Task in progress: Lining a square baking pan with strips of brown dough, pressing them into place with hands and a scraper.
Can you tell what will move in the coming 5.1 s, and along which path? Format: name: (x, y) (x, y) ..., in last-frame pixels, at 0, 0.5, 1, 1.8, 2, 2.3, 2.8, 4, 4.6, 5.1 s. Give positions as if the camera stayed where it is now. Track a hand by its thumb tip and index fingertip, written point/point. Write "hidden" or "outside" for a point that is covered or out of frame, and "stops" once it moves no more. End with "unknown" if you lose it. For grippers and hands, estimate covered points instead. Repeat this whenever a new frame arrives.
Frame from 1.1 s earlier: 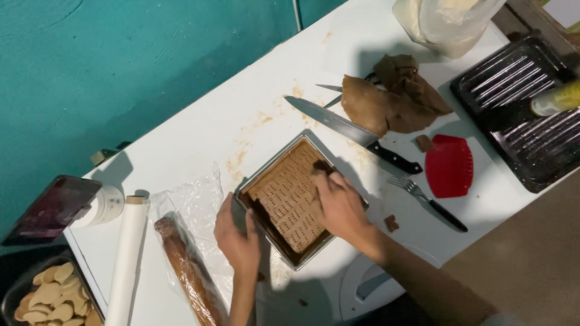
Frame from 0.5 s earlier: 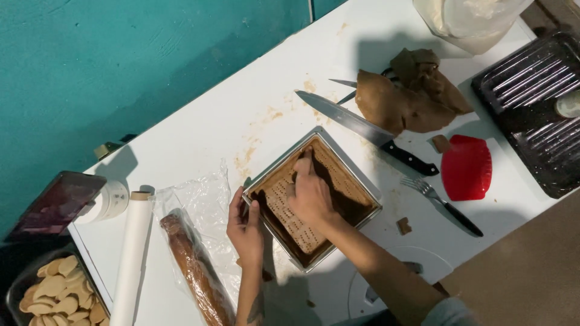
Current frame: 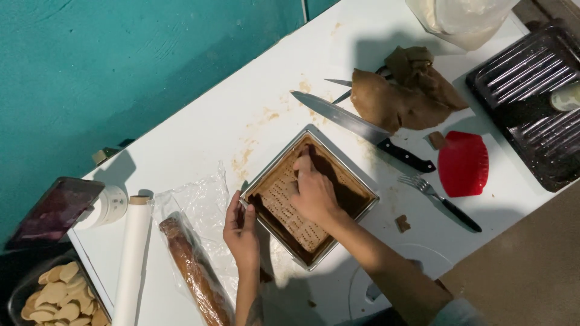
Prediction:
left hand: (250, 207)/(239, 192) (248, 208)/(238, 191) (246, 209)/(236, 193) (258, 225)/(238, 207) (265, 232)/(241, 213) (328, 233)/(302, 211) (320, 182)/(288, 167) (264, 264)/(263, 233) (278, 264)/(269, 246) (256, 283)/(226, 269)
right hand: (292, 185)/(300, 160) (266, 229)/(262, 199) (269, 225)/(266, 203) (286, 260)/(280, 217) (308, 258)/(304, 213) (371, 233)/(366, 196) (390, 235)/(384, 202) (361, 181)/(344, 170) (363, 169)/(343, 166) (362, 188)/(356, 170)

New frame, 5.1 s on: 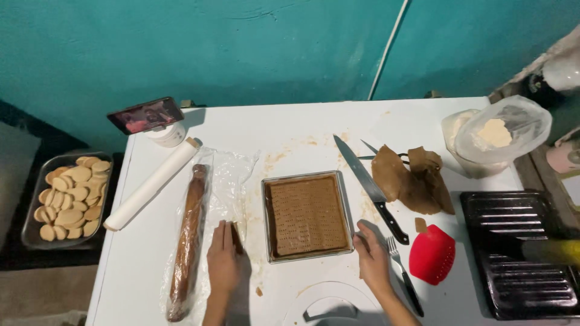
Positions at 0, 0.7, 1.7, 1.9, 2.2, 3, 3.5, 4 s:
square metal baking pan lined with dough: (307, 216) (307, 216) (307, 216) (307, 216) (307, 216) (307, 213) (312, 221) (332, 257)
short strip of brown dough: (237, 239) (237, 239) (259, 246) (264, 248) (271, 250) hidden hidden hidden
left hand: (234, 250)/(225, 222) (230, 242)/(228, 226) (228, 245)/(231, 212) (237, 244)/(238, 216) (238, 248)/(244, 217) (260, 233)/(266, 223) (267, 242)/(267, 226) (273, 278)/(273, 248)
right hand: (355, 236)/(358, 223) (280, 267)/(274, 259) (261, 275)/(252, 238) (263, 276)/(258, 248) (281, 248)/(283, 246) (361, 219)/(353, 217) (359, 236)/(356, 229) (397, 303)/(383, 276)

